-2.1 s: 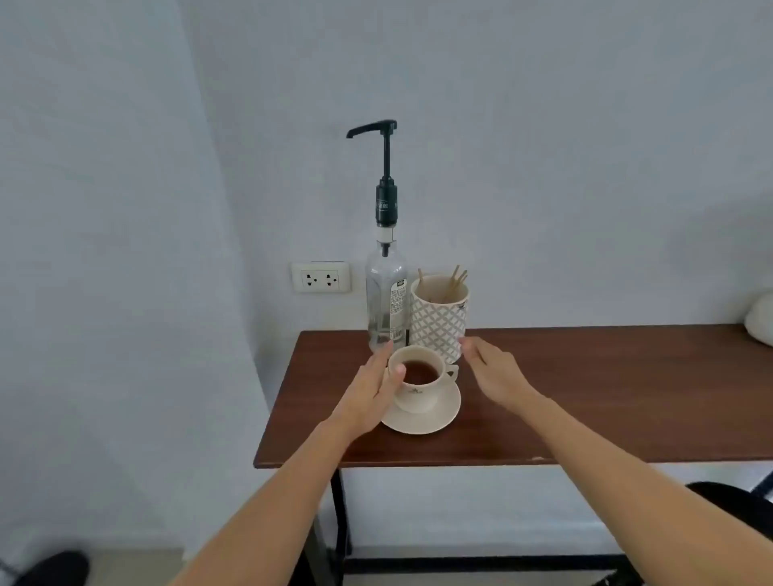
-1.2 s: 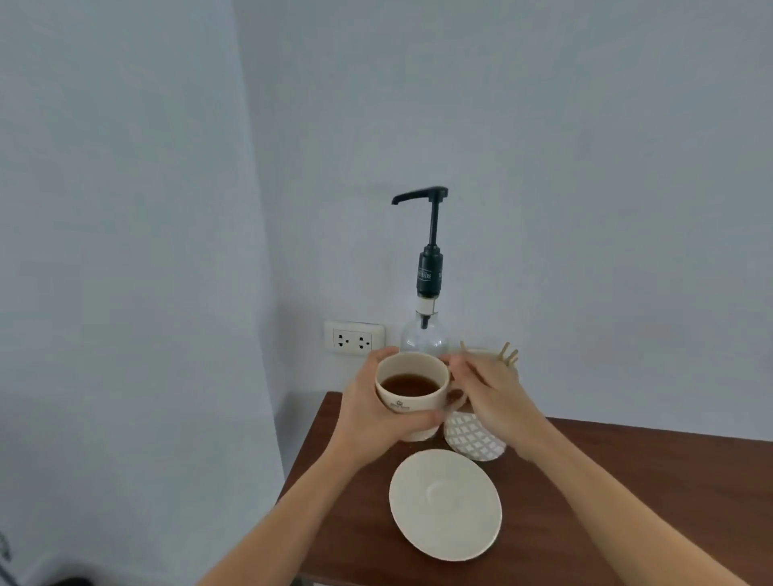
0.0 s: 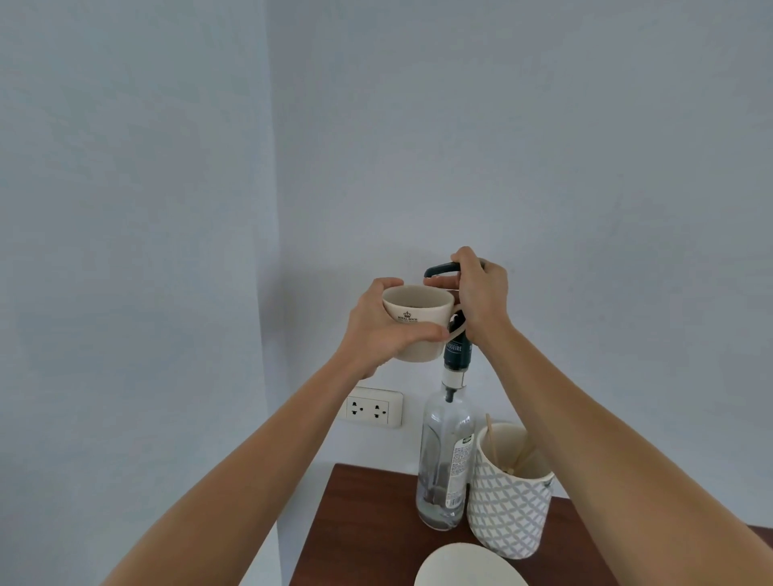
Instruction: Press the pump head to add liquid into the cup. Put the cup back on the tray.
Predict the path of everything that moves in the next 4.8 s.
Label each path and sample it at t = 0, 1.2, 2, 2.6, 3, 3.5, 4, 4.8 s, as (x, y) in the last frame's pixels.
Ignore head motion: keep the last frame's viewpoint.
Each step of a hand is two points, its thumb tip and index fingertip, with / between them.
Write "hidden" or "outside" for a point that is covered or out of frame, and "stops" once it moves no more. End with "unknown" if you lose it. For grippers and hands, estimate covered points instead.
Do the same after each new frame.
cream teacup: (418, 321) (419, 317) (419, 320) (420, 322) (421, 321) (437, 361) (472, 469) (487, 582)
left hand: (450, 333)/(408, 285) (453, 326)/(410, 281) (454, 330)/(408, 284) (455, 333)/(407, 286) (458, 329)/(407, 284) (477, 384)/(423, 317) (508, 514)/(457, 424) outside/(474, 533)
right hand: (452, 261)/(446, 276) (452, 260)/(444, 273) (456, 266)/(446, 280) (455, 272)/(453, 286) (456, 245)/(446, 277) (491, 333)/(470, 360) (528, 449)/(493, 441) (538, 574)/(508, 551)

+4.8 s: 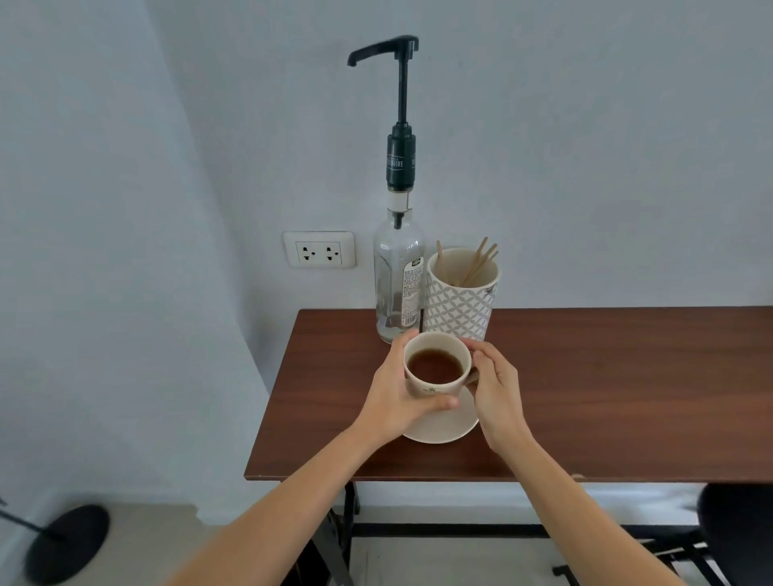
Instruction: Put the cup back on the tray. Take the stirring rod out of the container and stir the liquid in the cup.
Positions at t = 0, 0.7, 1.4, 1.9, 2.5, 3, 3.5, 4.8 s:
wooden stirring stick: hidden hidden (464, 258) (455, 260) (470, 357) (463, 353) (435, 343) (437, 334)
right hand: (478, 358)/(454, 345) (511, 276)/(514, 273) (475, 232)/(477, 234) (459, 229)/(462, 246) (475, 326)/(474, 349) (472, 314)/(472, 344) (455, 309)/(449, 330) (446, 299)/(447, 324)

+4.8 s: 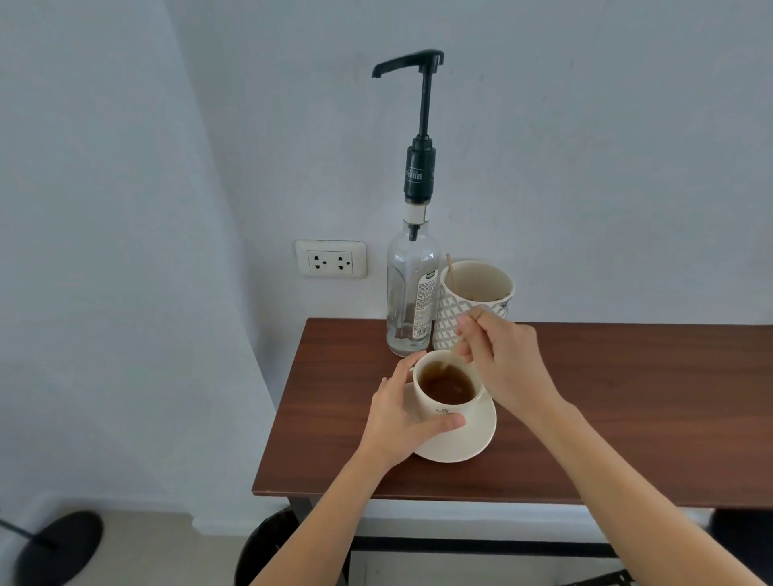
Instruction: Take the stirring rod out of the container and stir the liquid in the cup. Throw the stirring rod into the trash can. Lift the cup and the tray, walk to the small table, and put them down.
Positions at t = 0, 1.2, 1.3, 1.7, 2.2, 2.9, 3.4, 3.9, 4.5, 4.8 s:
wooden stirring stick: (454, 350) (469, 352) (462, 364) (500, 342) (509, 351) (506, 335) (178, 396) (193, 498) hidden hidden
left hand: (469, 418)/(434, 353) (469, 418)/(433, 352) (469, 418)/(433, 352) (467, 419)/(433, 354) (465, 421)/(432, 357) (349, 353)/(323, 327) (145, 353)/(120, 330) (158, 355)/(135, 334) (227, 343)/(220, 313) (373, 378)/(375, 353)
right hand: (464, 314)/(464, 339) (470, 308)/(480, 339) (470, 312)/(477, 343) (534, 308)/(516, 328) (553, 318)/(529, 335) (576, 298)/(538, 316) (208, 375)/(200, 389) (230, 449)/(235, 456) (261, 372)/(265, 384) (492, 389)/(485, 386)

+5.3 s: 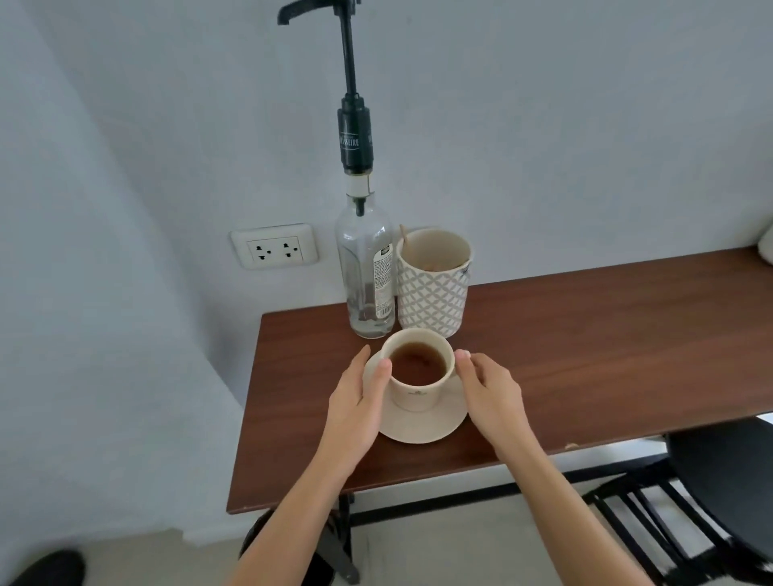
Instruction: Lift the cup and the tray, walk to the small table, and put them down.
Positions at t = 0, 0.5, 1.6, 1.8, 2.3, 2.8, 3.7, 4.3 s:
cream teacup: (418, 367) (422, 387) (456, 502) outside hidden hidden hidden hidden
cream saucer: (415, 398) (421, 414) (455, 524) outside hidden hidden hidden hidden
left hand: (385, 356)/(368, 342) (389, 370)/(379, 350) (405, 559)/(402, 512) outside unknown
right hand: (462, 349)/(450, 366) (458, 431)/(465, 411) (526, 555)/(514, 487) outside unknown

